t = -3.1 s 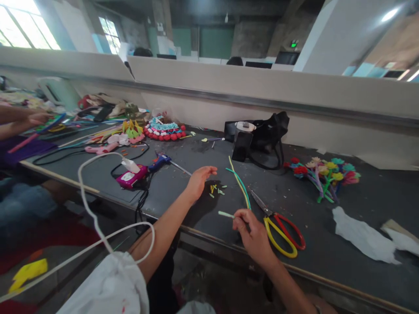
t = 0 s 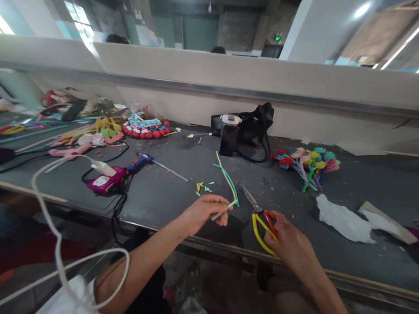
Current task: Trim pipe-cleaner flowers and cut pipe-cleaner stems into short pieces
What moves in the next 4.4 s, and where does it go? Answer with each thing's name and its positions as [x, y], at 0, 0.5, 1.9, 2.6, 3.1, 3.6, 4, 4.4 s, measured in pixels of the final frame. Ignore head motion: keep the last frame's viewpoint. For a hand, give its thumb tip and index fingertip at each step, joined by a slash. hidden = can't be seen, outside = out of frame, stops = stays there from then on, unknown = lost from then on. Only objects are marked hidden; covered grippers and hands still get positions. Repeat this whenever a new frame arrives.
scissors with red and yellow handles: [260, 216] [255, 237] [245, 249] [247, 246] stops
light green pipe-cleaner stem: [224, 209] [226, 200] [232, 223] [229, 217] [231, 219] [234, 221] [232, 221] [228, 221]
left hand: [230, 208]/[231, 211] [226, 203]/[225, 206] [231, 223]/[225, 228] [228, 218]/[225, 222] [234, 220]/[227, 225] [234, 219]/[229, 226] [231, 220]/[224, 226] [229, 220]/[220, 225]
right hand: [270, 231]/[269, 214] [262, 255]/[251, 232] [237, 246]/[231, 248] [243, 243]/[234, 248] [240, 246]/[232, 247] [240, 244]/[233, 249] stops

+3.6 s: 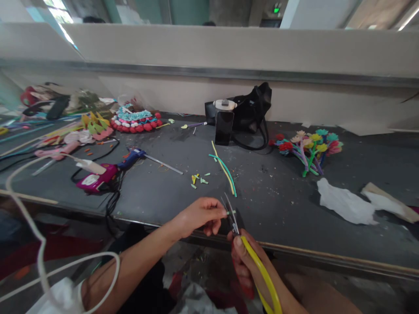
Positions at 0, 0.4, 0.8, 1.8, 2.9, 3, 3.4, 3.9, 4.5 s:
scissors with red and yellow handles: [241, 241] [241, 239] [240, 239] [239, 240] [241, 237] [246, 234] [244, 224] [243, 226] [243, 230]
light green pipe-cleaner stem: [228, 213] [227, 213] [223, 212] [226, 214] [224, 206] [224, 195] [222, 184] [221, 184] [222, 187]
left hand: [229, 211]/[224, 218] [225, 212]/[219, 218] [223, 212]/[215, 217] [226, 206]/[222, 216] [223, 206]/[220, 210] [223, 198]/[221, 201] [221, 189]/[220, 193] [225, 193]/[223, 194] [224, 192]/[220, 195]
right hand: [235, 236]/[229, 240] [236, 235]/[231, 239] [235, 235]/[232, 238] [234, 237]/[228, 238] [235, 235]/[230, 237] [233, 234]/[233, 227] [235, 229]/[246, 210] [237, 229]/[245, 213] [236, 236]/[242, 217]

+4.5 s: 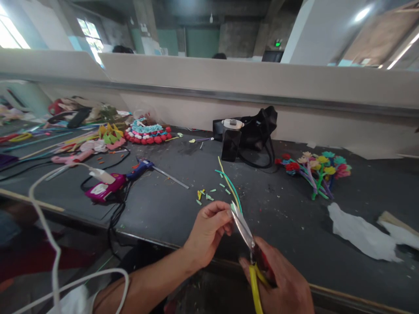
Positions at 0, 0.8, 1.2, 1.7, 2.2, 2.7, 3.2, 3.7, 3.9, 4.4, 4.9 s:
scissors with red and yellow handles: [253, 256] [255, 262] [256, 264] [283, 277] [276, 275] [275, 274] [274, 278] [257, 265] [256, 263] [256, 265] [256, 268]
light green pipe-cleaner stem: [232, 207] [234, 208] [234, 210] [255, 261] [253, 264] [256, 265] [256, 264] [236, 215] stops
left hand: [235, 213]/[231, 215] [237, 215]/[233, 217] [236, 217]/[233, 217] [245, 266]/[248, 267] [246, 266]/[248, 267] [250, 269]/[252, 270] [261, 272]/[250, 269] [238, 221]/[235, 221] stops
right hand: [246, 262]/[252, 241] [247, 268]/[252, 247] [248, 269]/[250, 251] [260, 267]/[269, 251] [260, 264]/[264, 251] [265, 263]/[264, 251] [265, 263]/[261, 249] [250, 264]/[255, 248] stops

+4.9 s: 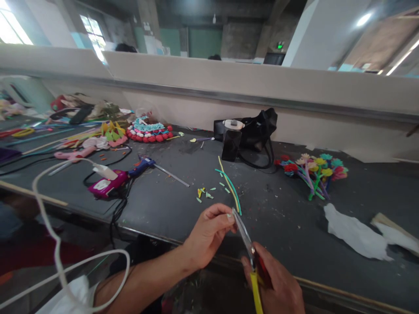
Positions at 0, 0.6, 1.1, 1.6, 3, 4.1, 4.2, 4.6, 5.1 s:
scissors with red and yellow handles: [253, 262] [273, 264] [270, 264] [267, 267] [253, 257] [268, 280] [268, 279] [268, 281] [263, 274]
light green pipe-cleaner stem: [233, 211] [248, 252] [249, 257] [248, 258] [232, 208] [236, 256] [223, 224] [209, 196] hidden
short light green pipe-cleaner piece: [222, 185] [222, 185] [222, 185] [222, 185] [222, 185] [222, 185] [222, 185] [222, 185] [232, 199]
left hand: [235, 218]/[233, 218] [240, 253]/[242, 255] [241, 258]/[244, 259] [246, 264]/[245, 265] [234, 215]/[230, 215] [227, 252]/[230, 254] [216, 227]/[219, 230] [203, 192]/[206, 193] [219, 186]/[224, 184]
right hand: [247, 260]/[251, 245] [256, 260]/[260, 245] [258, 256]/[261, 242] [255, 259]/[256, 245] [249, 258]/[252, 244] [255, 266]/[253, 258] [256, 267]/[253, 258] [255, 269]/[253, 258] [252, 266]/[251, 255]

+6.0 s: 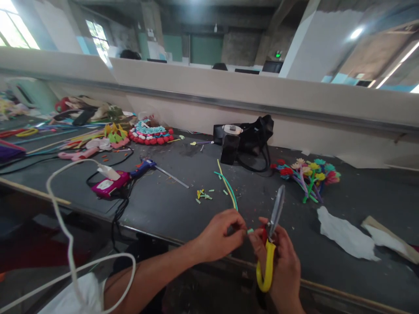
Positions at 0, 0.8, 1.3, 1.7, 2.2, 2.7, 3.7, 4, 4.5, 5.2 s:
scissors with red and yellow handles: [270, 241] [256, 246] [248, 248] [249, 249] [252, 254] [275, 262] [262, 259] [249, 254] [250, 256] [249, 260]
short light green pipe-cleaner piece: [250, 231] [233, 205] [232, 201] [232, 203] [233, 204] [245, 242] [236, 216] [234, 208] stops
left hand: [245, 232]/[244, 236] [236, 214]/[233, 212] [233, 209]/[229, 210] [234, 210]/[231, 210] [233, 211]/[232, 213] [240, 249]/[241, 247] [238, 225]/[235, 227] [236, 213]/[233, 215] stops
right hand: [254, 234]/[261, 223] [246, 242]/[253, 230] [240, 249]/[247, 236] [243, 250]/[248, 236] [246, 249]/[249, 240] [254, 251]/[261, 237] [249, 249]/[256, 238] [243, 251]/[249, 239] [243, 253]/[247, 241] [244, 254]/[246, 245]

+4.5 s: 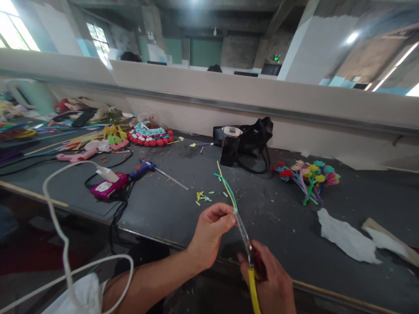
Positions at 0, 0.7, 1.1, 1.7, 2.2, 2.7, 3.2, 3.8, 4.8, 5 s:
scissors with red and yellow handles: [251, 260] [250, 264] [256, 270] outside outside outside outside outside outside outside
short light green pipe-cleaner piece: [235, 211] [236, 213] [238, 219] [241, 293] outside outside outside outside [229, 307] [206, 241]
left hand: [238, 218]/[235, 219] [237, 219]/[235, 219] [241, 225]/[236, 226] [240, 313]/[239, 307] outside outside outside outside outside [204, 248]/[204, 250]
right hand: [244, 257]/[248, 245] [245, 258]/[247, 249] [246, 258]/[248, 253] [250, 298]/[252, 281] outside/[242, 313] outside/[251, 312] outside outside outside outside

